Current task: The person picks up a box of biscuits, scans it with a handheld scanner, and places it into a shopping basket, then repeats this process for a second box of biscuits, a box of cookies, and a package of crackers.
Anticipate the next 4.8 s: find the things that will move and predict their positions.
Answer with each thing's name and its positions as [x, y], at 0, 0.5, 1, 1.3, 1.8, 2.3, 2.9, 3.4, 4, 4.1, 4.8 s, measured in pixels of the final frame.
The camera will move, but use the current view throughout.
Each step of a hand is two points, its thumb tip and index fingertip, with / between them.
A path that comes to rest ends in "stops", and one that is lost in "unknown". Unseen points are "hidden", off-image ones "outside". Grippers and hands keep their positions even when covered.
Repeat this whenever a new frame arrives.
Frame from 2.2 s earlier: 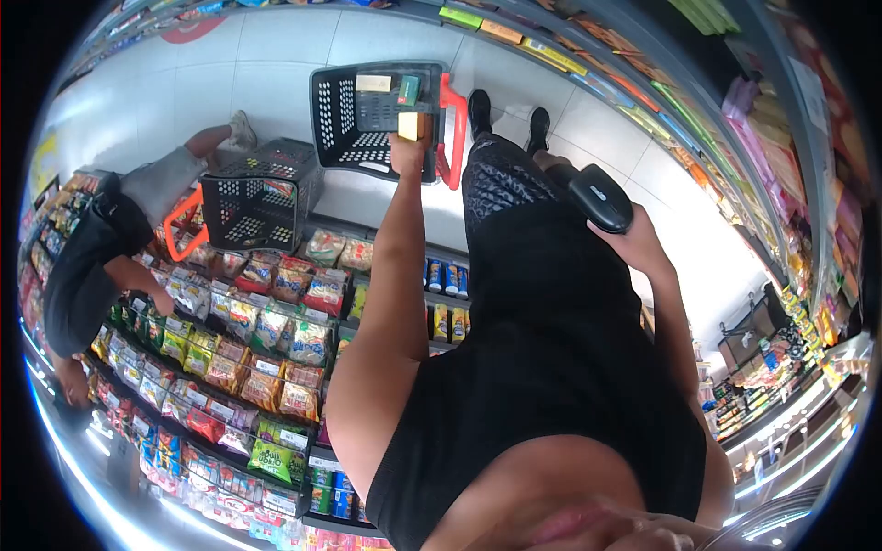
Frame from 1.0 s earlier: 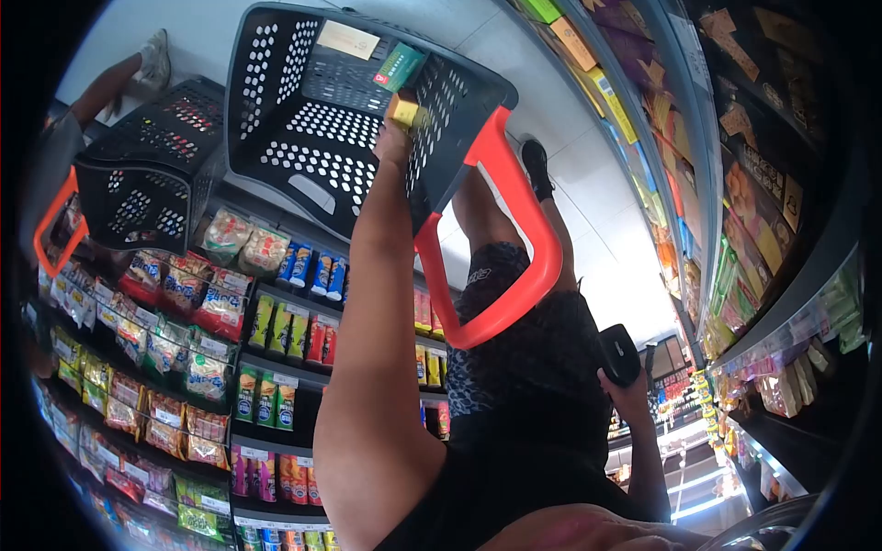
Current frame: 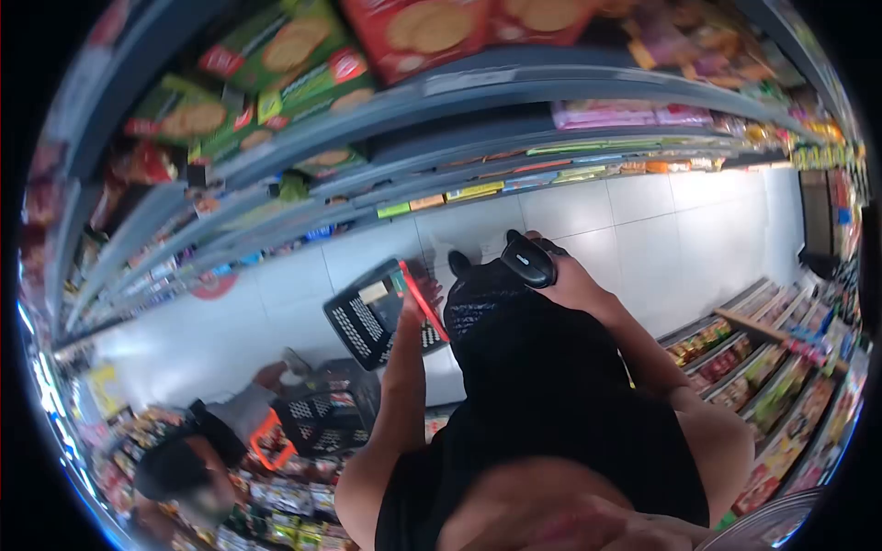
black shopping basket with red handle: [383, 311] [404, 302] [431, 293] [451, 284] [443, 287] [435, 284] [414, 299] [364, 323] [311, 332] [304, 329] [251, 352]
black handheld barcode scanner: [528, 262] [615, 205] [661, 184] [683, 171] [682, 172] [665, 201] [563, 235] [437, 291] [349, 291] [330, 281] [223, 336]
left hand: [414, 278]/[428, 278] [421, 295]/[436, 300] [446, 280]/[456, 283] [485, 262]/[489, 273] [493, 271]/[487, 283] [488, 268]/[483, 280] [475, 283]/[473, 289] [438, 294]/[439, 293] [367, 327]/[370, 326] [356, 328]/[359, 331] [291, 345]/[295, 344]
right hand: [533, 281]/[532, 266] [620, 227]/[615, 214] [663, 207]/[657, 194] [687, 198]/[679, 187] [686, 196]/[678, 184] [668, 226]/[659, 218] [572, 264]/[564, 253] [455, 317]/[450, 304] [367, 310]/[366, 300] [345, 298]/[345, 287] [235, 348]/[235, 345]

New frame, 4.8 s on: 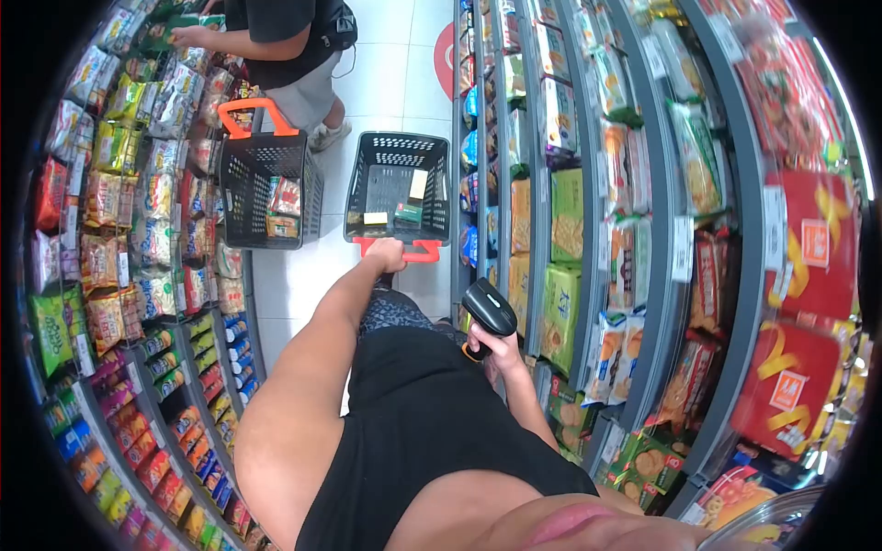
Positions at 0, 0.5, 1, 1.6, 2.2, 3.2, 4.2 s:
black shopping basket with red handle: [400, 189] [398, 122] [426, 70] [420, 14] outside outside outside
black handheld barcode scanner: [488, 307] [481, 205] [520, 94] outside outside outside outside
left hand: [400, 262]/[396, 258] [401, 183]/[400, 182] [409, 119]/[406, 121] [419, 47]/[418, 51] [426, 0]/[424, 4] outside outside
right hand: [472, 331]/[472, 322] [464, 220]/[464, 219] [507, 101]/[506, 100] outside outside outside outside

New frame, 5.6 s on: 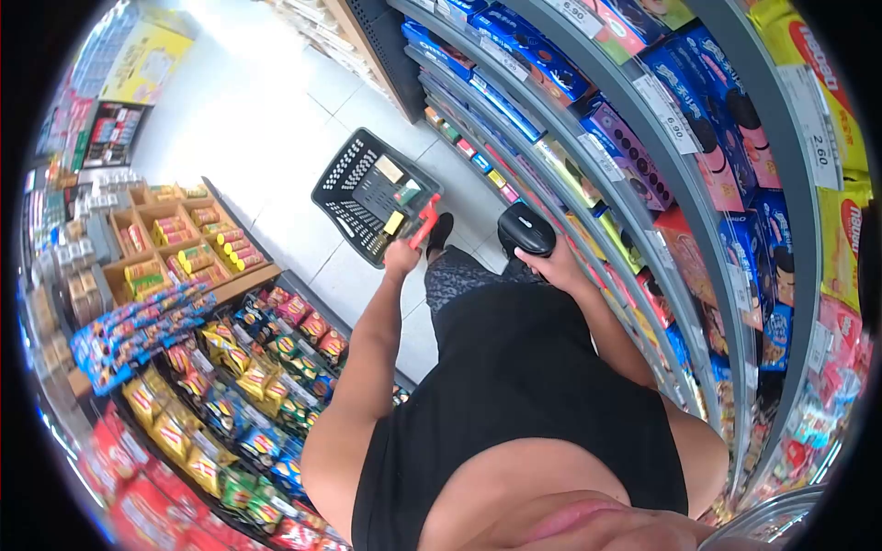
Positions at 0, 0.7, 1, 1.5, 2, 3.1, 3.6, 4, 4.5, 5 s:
black shopping basket with red handle: [375, 197] [344, 165] [358, 175] [377, 190] [404, 220] stops
black handheld barcode scanner: [526, 230] [529, 294] [545, 342] [556, 415] [543, 449] [551, 414] [551, 419] [547, 429] stops
left hand: [417, 250]/[413, 249] [381, 215]/[373, 213] [411, 228]/[404, 229] [412, 253]/[407, 250] [436, 282]/[434, 279] [456, 289]/[448, 273] [537, 244]/[562, 221] [590, 254]/[626, 240] [616, 262]/[628, 239] [625, 241]/[635, 221]
right hand: [517, 253]/[525, 246] [507, 305]/[516, 297] [522, 351]/[532, 340] [537, 423]/[543, 416] [527, 453]/[528, 452] [533, 420]/[535, 420] [533, 424]/[535, 424] [530, 433]/[531, 432] stops

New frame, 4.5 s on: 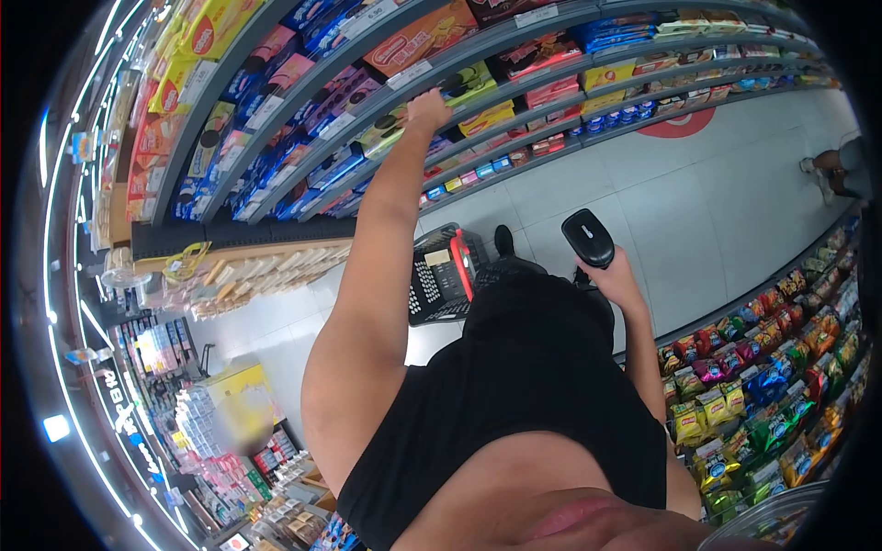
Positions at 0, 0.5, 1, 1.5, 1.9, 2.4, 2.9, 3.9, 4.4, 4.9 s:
black handheld barcode scanner: [587, 237] [587, 231] [545, 204] [512, 178] [575, 140] [600, 80] [582, 73] [542, 71] [533, 100] [520, 136]
blue and green Oreo box: [466, 85] [468, 85] [466, 88] [473, 95] [503, 133] [540, 120] [504, 114] [491, 121] [483, 137] [434, 148]
left hand: [450, 110]/[433, 96] [445, 97]/[432, 84] [442, 97]/[431, 84] [445, 112]/[445, 88] [483, 146]/[479, 126] [526, 136]/[506, 113] [473, 116]/[429, 119] [433, 141]/[452, 138] [440, 151]/[463, 139] [462, 121]/[468, 114]
right hand: [578, 261]/[584, 255] [576, 255]/[583, 249] [533, 225]/[541, 218] [499, 200]/[508, 194] [557, 159]/[563, 151] [596, 105]/[585, 81] [567, 101]/[562, 75] [530, 87]/[529, 76] [521, 126]/[516, 116] [521, 166]/[522, 154]

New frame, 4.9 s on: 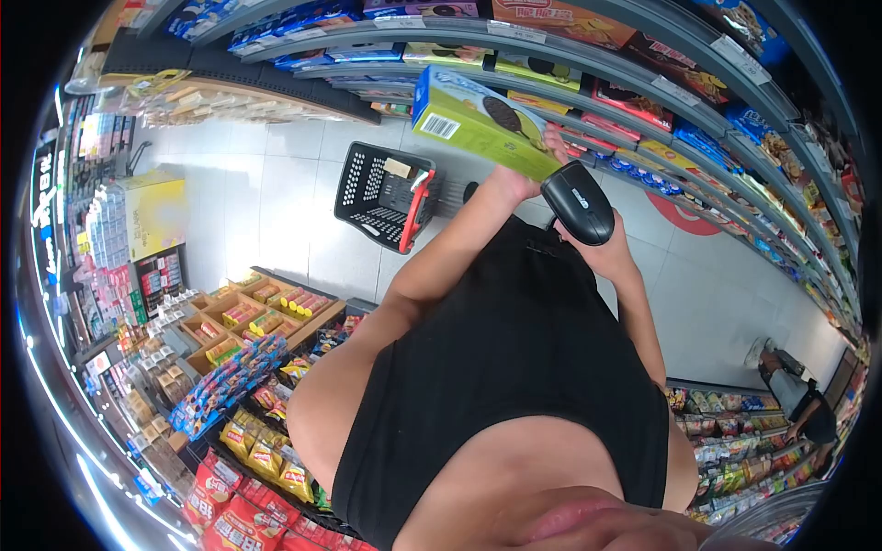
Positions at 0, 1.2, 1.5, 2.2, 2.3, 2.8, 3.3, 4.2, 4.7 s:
black handheld barcode scanner: [577, 202] [577, 204] [564, 204] [561, 186] [561, 186] [564, 192] [567, 194] [610, 178] [605, 186]
blue and green Oreo box: [485, 124] [463, 128] [471, 128] [499, 149] [501, 147] [501, 143] [507, 144] [532, 153] [510, 150]
left hand: [534, 126]/[546, 128] [490, 123]/[504, 127] [482, 128]/[505, 135] [497, 157]/[531, 151] [499, 158]/[533, 152] [503, 154]/[532, 153] [517, 157]/[546, 158] [487, 162]/[516, 155] [452, 132]/[453, 128]
right hand: [556, 231]/[565, 217] [556, 233]/[562, 214] [545, 235]/[552, 217] [543, 217]/[546, 201] [543, 218]/[547, 202] [547, 221]/[549, 207] [551, 226]/[552, 210] [584, 196]/[586, 174] [584, 206]/[583, 201]

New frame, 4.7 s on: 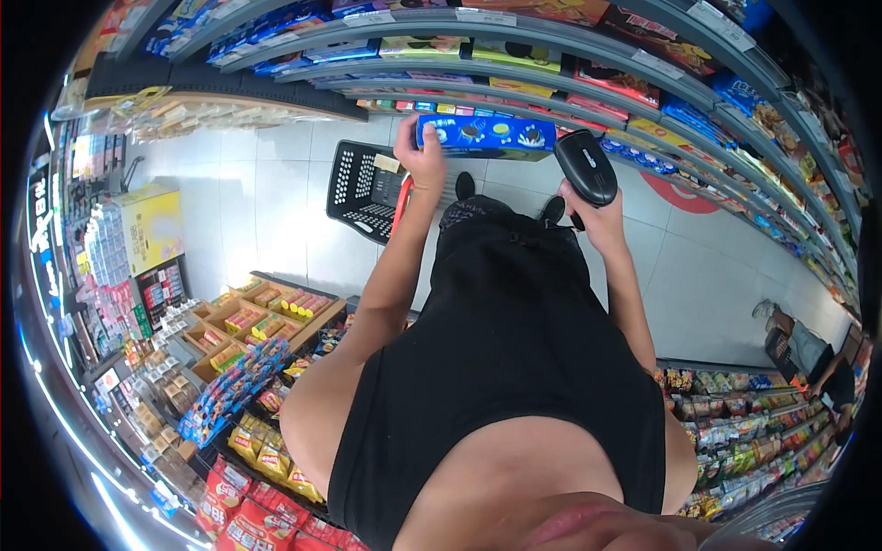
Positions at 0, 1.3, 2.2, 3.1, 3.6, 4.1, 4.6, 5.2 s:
black handheld barcode scanner: [586, 167] [561, 165] [554, 167] [460, 158] [453, 156] [484, 164] [469, 172] [551, 208]
blue and green Oreo box: [487, 136] [515, 138] [461, 146] [353, 226] [364, 198] [391, 205] stops
left hand: [424, 123]/[426, 120] [507, 148]/[540, 142] [424, 165]/[437, 167] [350, 238]/[353, 252] [367, 206]/[358, 205] [390, 200]/[390, 200] [407, 204]/[406, 203] [402, 203]/[407, 215]
right hand: [564, 189]/[564, 183] [540, 191]/[545, 183] [537, 194]/[536, 185] [454, 183]/[458, 179] [449, 174]/[454, 177] [480, 181]/[483, 180] [464, 189]/[467, 191] [541, 226]/[549, 223]

